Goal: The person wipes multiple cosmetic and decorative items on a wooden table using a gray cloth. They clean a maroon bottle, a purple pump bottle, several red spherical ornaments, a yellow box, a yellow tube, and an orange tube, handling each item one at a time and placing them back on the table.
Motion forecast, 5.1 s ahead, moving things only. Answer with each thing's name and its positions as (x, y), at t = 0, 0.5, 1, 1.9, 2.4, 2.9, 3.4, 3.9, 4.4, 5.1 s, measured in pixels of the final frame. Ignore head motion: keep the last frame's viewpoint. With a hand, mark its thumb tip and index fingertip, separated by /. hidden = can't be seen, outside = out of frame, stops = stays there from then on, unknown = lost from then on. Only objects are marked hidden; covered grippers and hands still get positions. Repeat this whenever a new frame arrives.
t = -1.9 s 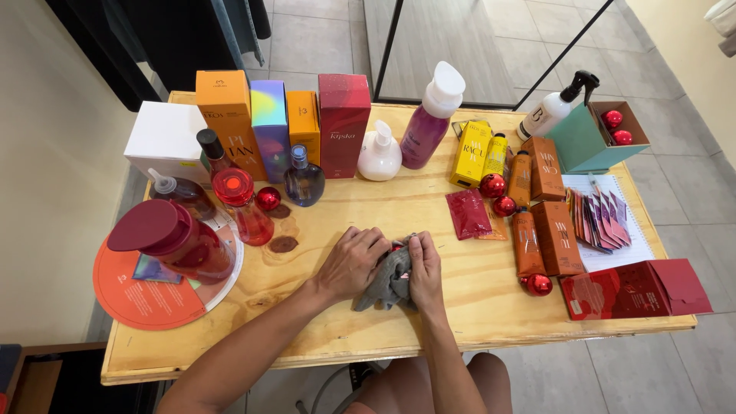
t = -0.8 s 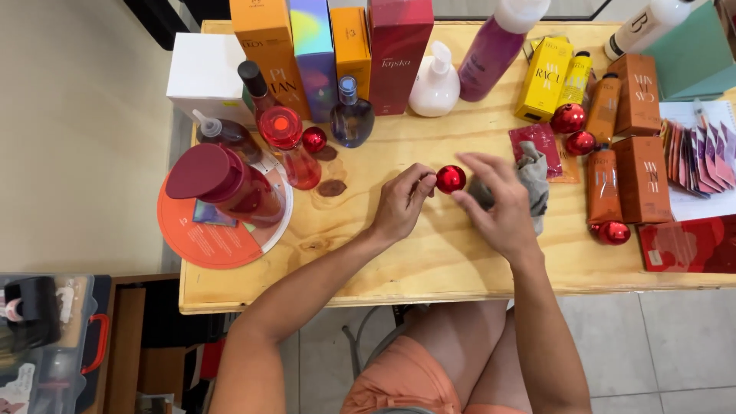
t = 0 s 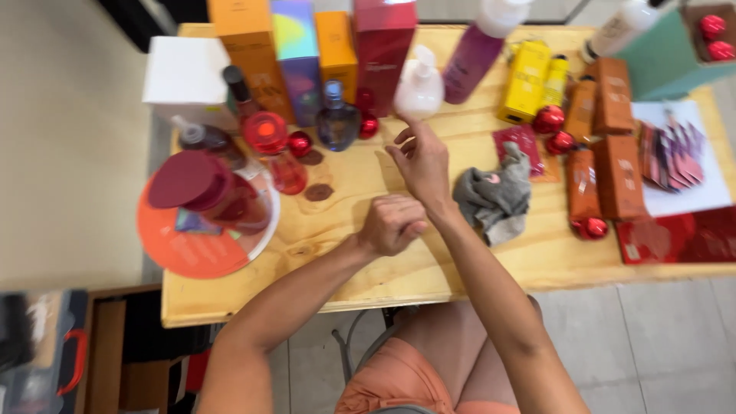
gray cloth: (495, 195) (495, 195) (495, 195) (495, 195) (495, 195) (495, 195) (495, 195) (523, 197) (449, 205) (465, 181)
red sachet: (517, 147) (516, 144) (458, 157) (329, 183) stops
large red ball ornament: (549, 120) (549, 120) (549, 120) (549, 120) (563, 110) (436, 190) (450, 199) (439, 185) (440, 193) (442, 206)
left hand: (424, 226)/(409, 228) (429, 225)/(411, 229) (460, 291)/(431, 273) (444, 285)/(425, 271) (443, 240)/(428, 240) (419, 180)/(410, 198) (427, 190)/(423, 211) (421, 180)/(414, 199) (424, 197)/(445, 192) (432, 198)/(427, 205)
right hand: (392, 150)/(398, 112) (532, 154)/(544, 158) (462, 172)/(488, 163) (567, 123)/(578, 128) (542, 126)/(573, 93) (428, 205)/(430, 181) (434, 218)/(453, 183) (510, 204)/(538, 187) (428, 219)/(445, 175) (463, 176)/(453, 184)

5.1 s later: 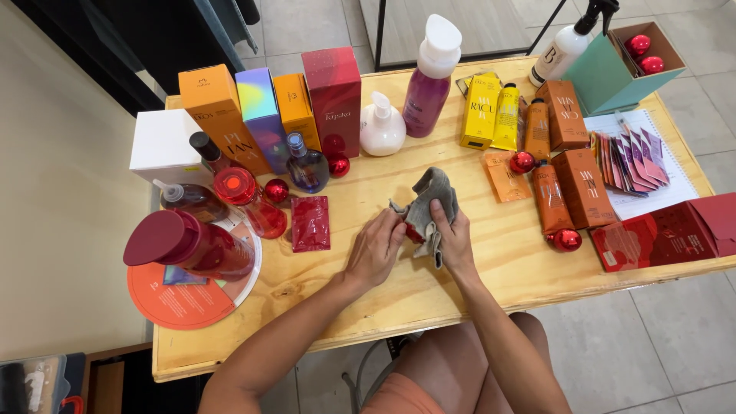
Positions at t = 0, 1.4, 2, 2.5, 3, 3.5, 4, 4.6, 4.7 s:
gray cloth: (430, 207) (419, 224) (468, 208) (476, 223) stops
large red ball ornament: (413, 232) hidden (402, 215) (383, 167) (359, 164) stops
small red ball ornament: (521, 162) (521, 162) (521, 162) (521, 162) (521, 162) (521, 162) (523, 159) (405, 218) (404, 219)
left hand: (403, 226)/(401, 233) (390, 214)/(392, 236) (383, 210)/(383, 222) (388, 226)/(383, 242) (394, 232)/(382, 248) (393, 230)/(383, 248) (394, 226)/(383, 247) (386, 219)/(395, 232) (388, 218)/(393, 234)
right hand: (431, 202)/(425, 210) (393, 239)/(407, 205) (465, 231)/(473, 168) (386, 180)/(395, 149) (360, 180)/(372, 144) (367, 183)/(380, 169) (512, 168)/(525, 148) (413, 223)/(410, 198) (416, 224)/(409, 200)

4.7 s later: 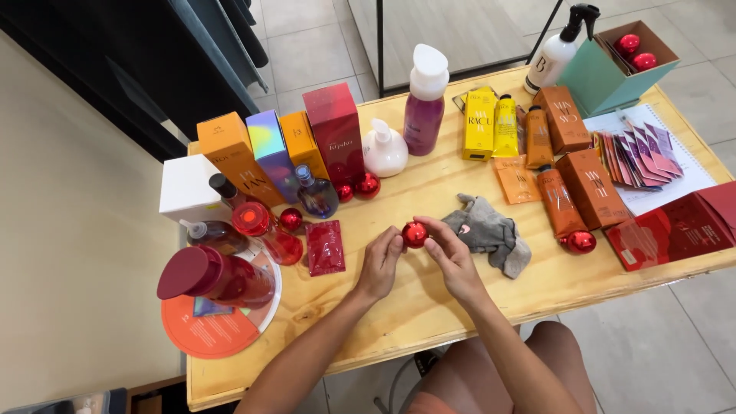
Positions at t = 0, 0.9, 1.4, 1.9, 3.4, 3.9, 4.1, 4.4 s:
gray cloth: (489, 233) (423, 257) (442, 246) (446, 249) (447, 250) (456, 249) (450, 253) (428, 252)
small red ball ornament: (414, 235) (425, 249) (432, 257) hidden (428, 259) (437, 252) (431, 253) (429, 248)
left hand: (398, 235)/(405, 250) (411, 247)/(415, 263) (426, 253)/(424, 257) (440, 265)/(427, 260) (436, 261)/(423, 259) (433, 262)/(421, 256) (435, 262)/(421, 254) (421, 254)/(415, 250)
right hand: (426, 239)/(417, 216) (421, 270)/(410, 229) (427, 259)/(425, 229) (431, 263)/(436, 231) (430, 251)/(432, 229) (444, 232)/(452, 248) (431, 240)/(431, 227) (424, 268)/(425, 232)

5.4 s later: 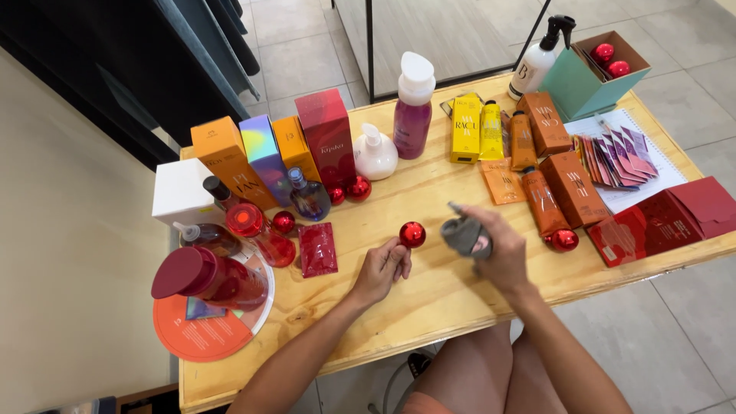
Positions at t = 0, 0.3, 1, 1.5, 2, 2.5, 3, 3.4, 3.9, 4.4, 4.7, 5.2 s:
gray cloth: (465, 238) (461, 231) (476, 229) (476, 229) (476, 229) (476, 229) (476, 229) (464, 220) (476, 254) (426, 255) (448, 246) (393, 257)
small red ball ornament: (412, 235) (418, 244) (352, 208) (338, 209) stops
yellow box: (466, 129) (466, 129) (466, 129) (466, 129) (466, 129) (470, 117) (404, 255) (403, 260) (409, 243) (398, 248) (423, 265) (402, 268)
left hand: (403, 244)/(407, 265) (406, 248)/(405, 274) (418, 280)/(402, 282) (422, 301)/(403, 298) (412, 288)/(399, 288) (404, 249)/(395, 265) (376, 235)/(379, 194) (382, 223)/(402, 211) (422, 260)/(398, 219) (431, 274)/(420, 247) (430, 280)/(414, 240) (389, 235)/(398, 218)
right hand: (468, 230)/(464, 211) (445, 246)/(445, 206) (356, 220)/(359, 196) (339, 223)/(343, 200) (398, 171)/(410, 151) (463, 141)/(488, 120) (409, 309)/(429, 258) (470, 246)/(463, 213) (482, 257)/(489, 239) (429, 261)/(425, 236) (448, 234)/(452, 210) (405, 275)/(384, 254)

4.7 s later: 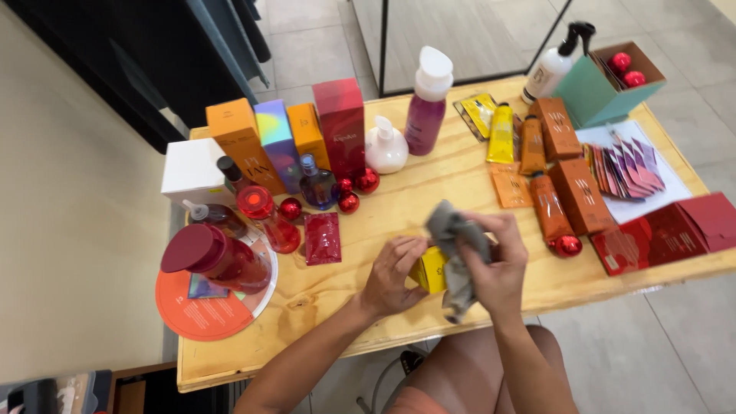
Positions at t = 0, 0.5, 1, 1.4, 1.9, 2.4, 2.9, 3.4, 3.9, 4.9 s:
gray cloth: (458, 253) (400, 259) (428, 319) (408, 251) (387, 322) (444, 266) (479, 247) (411, 239) (449, 275) (488, 255)
yellow box: (430, 269) (407, 270) (402, 260) (391, 269) (389, 252) (383, 248) (405, 253) (390, 262) (398, 256) (452, 175)
left hand: (436, 285)/(424, 244) (397, 236)/(408, 220) (383, 220)/(406, 207) (386, 223)/(415, 221) (382, 226)/(412, 218) (375, 220)/(404, 213) (390, 232)/(409, 226) (385, 234)/(410, 236) (389, 226)/(403, 205) (431, 259)/(404, 223)
right hand: (459, 240)/(466, 217) (411, 278)/(393, 255) (443, 324)/(423, 302) (415, 266)/(410, 235) (375, 344)/(377, 338) (444, 278)/(456, 268) (477, 243)/(494, 231) (413, 252)/(411, 226) (459, 279)/(452, 263) (493, 189)/(499, 172)

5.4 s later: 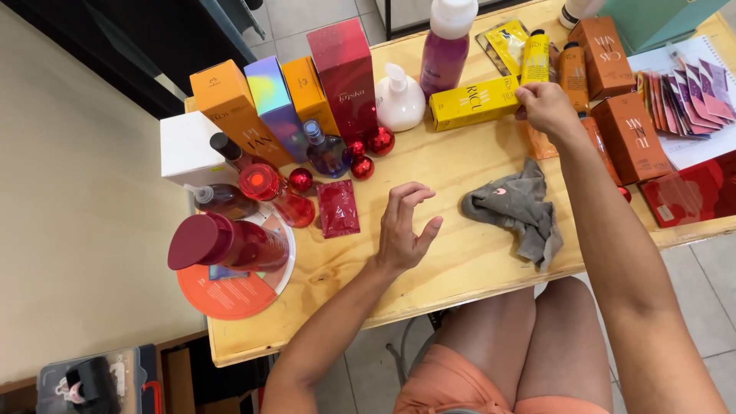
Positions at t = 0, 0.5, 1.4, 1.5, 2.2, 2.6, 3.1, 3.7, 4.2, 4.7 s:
gray cloth: (517, 210) (517, 210) (517, 210) (490, 198) (441, 195) (440, 209) (440, 237) (455, 211) (421, 198) (441, 225)
yellow tube with black cap: (535, 60) (540, 53) (426, 211) (427, 213) (427, 225) (425, 212) (411, 202) (411, 192) (408, 203) (401, 195)
left hand: (441, 218)/(432, 192) (436, 215)/(433, 194) (414, 200)/(442, 195) (412, 196)/(448, 210) (415, 203)/(449, 216) (419, 198)/(452, 192) (401, 191)/(441, 199) (388, 181)/(404, 165) (385, 176)/(433, 171) (387, 180)/(421, 161)
right hand: (516, 86)/(509, 91) (519, 70)/(554, 46) (447, 226)/(445, 211) (479, 204)/(472, 189) (446, 190)/(432, 173) (436, 221)/(417, 213) (433, 247)/(416, 243) (450, 188)/(449, 169) (418, 205)/(400, 197) (435, 236)/(419, 240)

